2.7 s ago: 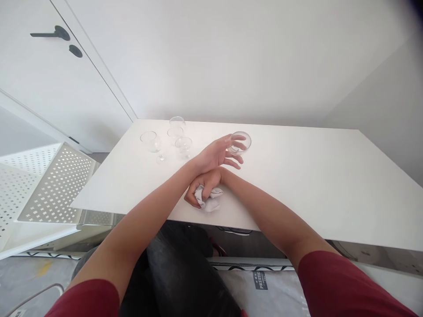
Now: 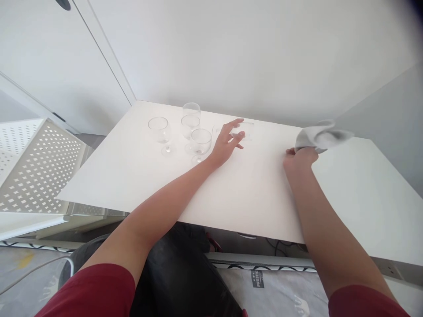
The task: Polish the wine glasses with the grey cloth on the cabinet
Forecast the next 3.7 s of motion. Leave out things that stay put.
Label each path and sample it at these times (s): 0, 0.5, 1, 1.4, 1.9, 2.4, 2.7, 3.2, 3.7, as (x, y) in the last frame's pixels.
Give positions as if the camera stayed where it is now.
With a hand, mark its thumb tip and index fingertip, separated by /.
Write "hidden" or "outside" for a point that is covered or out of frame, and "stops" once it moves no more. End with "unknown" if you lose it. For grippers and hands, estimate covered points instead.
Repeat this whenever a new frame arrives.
clear wine glass: (238, 131) (237, 129) (237, 130) (235, 135) (238, 138) (242, 140) (237, 138) (240, 140) (242, 139)
grey cloth: (321, 137) (300, 134) (276, 129) (244, 143) (248, 144) (253, 142) (249, 142) (249, 144) (251, 146)
left hand: (246, 130)/(245, 120) (246, 131)/(245, 120) (245, 130)/(245, 120) (249, 135)/(251, 132) (247, 132)/(251, 132) (251, 136)/(254, 131) (249, 137)/(251, 135) (251, 139)/(254, 136) (254, 137)/(256, 130)

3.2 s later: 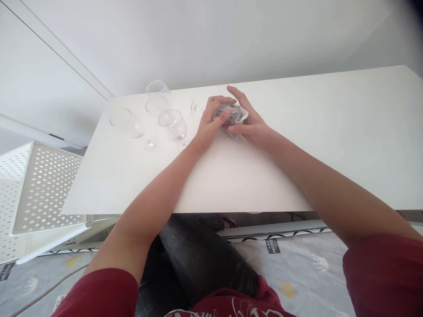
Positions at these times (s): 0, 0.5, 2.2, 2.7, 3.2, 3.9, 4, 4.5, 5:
clear wine glass: (221, 114) (222, 112) (234, 110) (235, 107) (231, 107) (230, 107) (231, 106) (228, 108) (228, 109)
grey cloth: (233, 116) (237, 117) (251, 106) (247, 111) (243, 112) (244, 114) (254, 113) (241, 114) (247, 118)
left hand: (233, 109)/(237, 104) (234, 105)/(238, 96) (240, 117)/(243, 100) (226, 100)/(222, 96) (217, 98)/(212, 108) (221, 99)/(211, 105) (220, 99)/(211, 107) (216, 100)/(212, 107) (209, 103)/(207, 108)
right hand: (229, 124)/(225, 92) (260, 80)/(230, 97) (241, 106)/(247, 91) (249, 99)/(250, 86) (241, 109)/(246, 89) (243, 102)/(246, 95) (243, 100)/(250, 95) (237, 108)/(239, 95) (238, 109)/(245, 98)

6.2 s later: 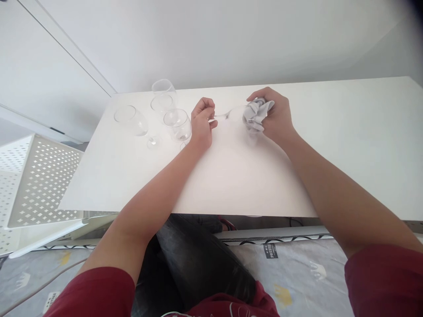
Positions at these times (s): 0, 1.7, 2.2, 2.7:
grey cloth: (256, 116) (248, 119) (246, 121) (250, 120)
left hand: (215, 111)/(212, 107) (221, 97)/(214, 113) (220, 97)/(214, 114) (224, 101)/(217, 113)
right hand: (244, 120)/(247, 105) (242, 121)/(241, 112) (243, 123)/(236, 119) (249, 110)/(246, 110)

